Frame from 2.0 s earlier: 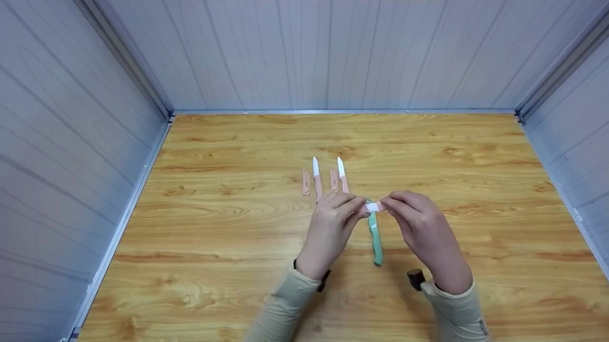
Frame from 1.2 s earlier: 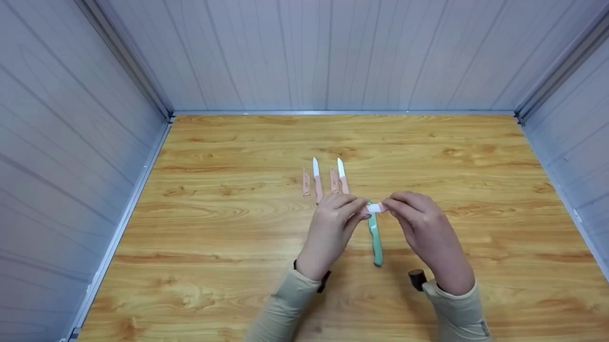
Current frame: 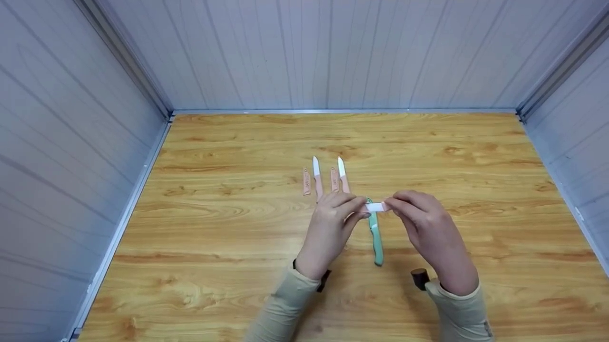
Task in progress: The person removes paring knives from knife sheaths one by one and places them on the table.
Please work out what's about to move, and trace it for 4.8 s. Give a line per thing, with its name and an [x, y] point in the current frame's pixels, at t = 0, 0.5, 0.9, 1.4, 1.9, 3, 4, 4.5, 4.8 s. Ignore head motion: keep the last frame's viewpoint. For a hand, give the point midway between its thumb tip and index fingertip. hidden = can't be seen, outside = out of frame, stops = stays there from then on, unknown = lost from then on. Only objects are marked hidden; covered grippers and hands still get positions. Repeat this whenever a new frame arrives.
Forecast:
pink paring knife with white blade: [385, 206] [388, 206] [389, 206] [390, 205] [392, 205] [402, 202] stops
pink knife sheath: [363, 209] [362, 208] [361, 209] [361, 208] [360, 208] [352, 204] stops
left hand: [365, 206] [365, 204] [365, 205] [364, 205] [363, 203] [356, 200] [356, 197] [351, 203] [353, 206]
right hand: [387, 205] [389, 205] [390, 205] [392, 205] [392, 205] [402, 201] [404, 196] [399, 199] [396, 201]

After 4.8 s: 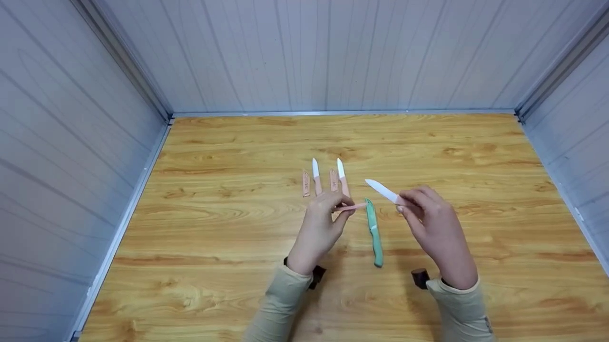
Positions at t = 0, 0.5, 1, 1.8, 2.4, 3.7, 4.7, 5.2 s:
pink paring knife with white blade: [400, 200] [393, 203] [390, 204] [389, 203] [385, 206] [375, 210] [376, 207] [377, 196]
left hand: [352, 207] [357, 207] [356, 207] [358, 215] [350, 204] [354, 204] [348, 203] [351, 191]
right hand: [395, 202] [387, 204] [382, 205] [381, 202] [378, 205] [370, 209] [373, 204] [374, 193]

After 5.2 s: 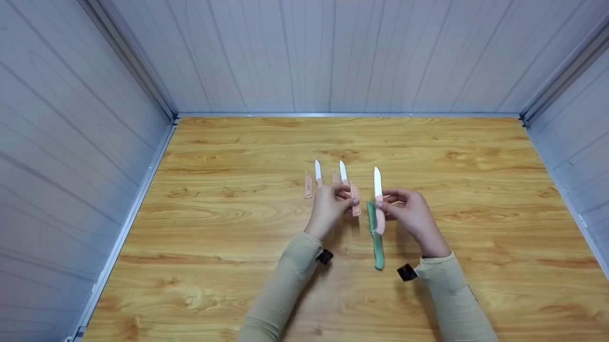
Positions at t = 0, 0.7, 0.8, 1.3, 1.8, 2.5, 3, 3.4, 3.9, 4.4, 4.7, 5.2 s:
pink paring knife with white blade: [379, 199] [377, 183] [376, 181] [373, 175] [372, 175] [371, 176] stops
pink knife sheath: [355, 199] [355, 183] [356, 181] [358, 176] [359, 177] [361, 179] [362, 181] stops
left hand: [353, 194] [352, 177] [353, 175] [355, 171] [356, 172] [358, 176] stops
right hand: [376, 196] [374, 179] [372, 178] [369, 171] [369, 171] [367, 173] [368, 174] stops

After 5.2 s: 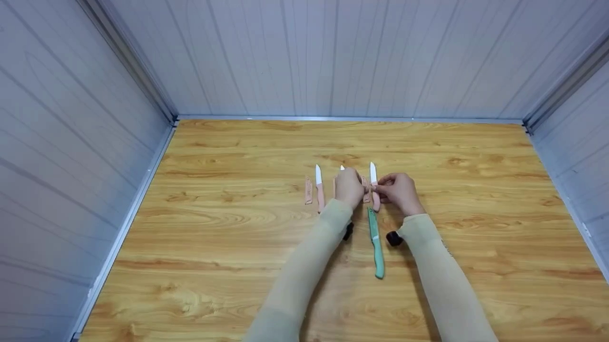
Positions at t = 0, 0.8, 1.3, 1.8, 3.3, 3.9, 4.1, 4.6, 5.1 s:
left hand: [359, 185] [366, 184] [366, 187] [361, 186] [378, 217] [381, 224] [380, 225] [377, 228] [375, 231]
right hand: [372, 184] [381, 182] [374, 190] [373, 207] [360, 267] [362, 270] [363, 271] [365, 271] [369, 272]

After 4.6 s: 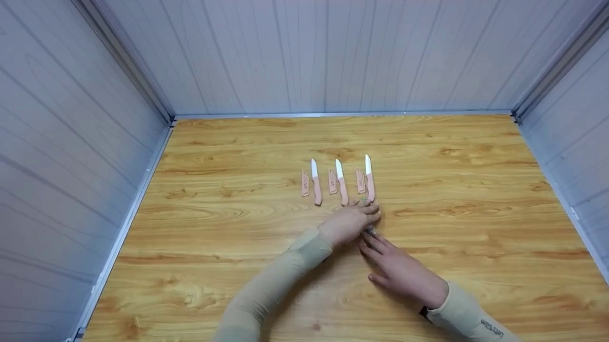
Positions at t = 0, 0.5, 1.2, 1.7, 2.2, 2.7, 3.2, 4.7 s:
green paring knife with green sheath: [372, 231] [373, 232] [374, 233] [379, 232] [380, 231] [377, 227] [376, 219] [367, 204]
left hand: [372, 217] [371, 219] [372, 220] [369, 220] [370, 224] [365, 219] [362, 215] [364, 203]
right hand: [361, 258] [365, 259] [367, 251] [371, 246] [373, 245] [381, 239] [385, 231] [372, 208]

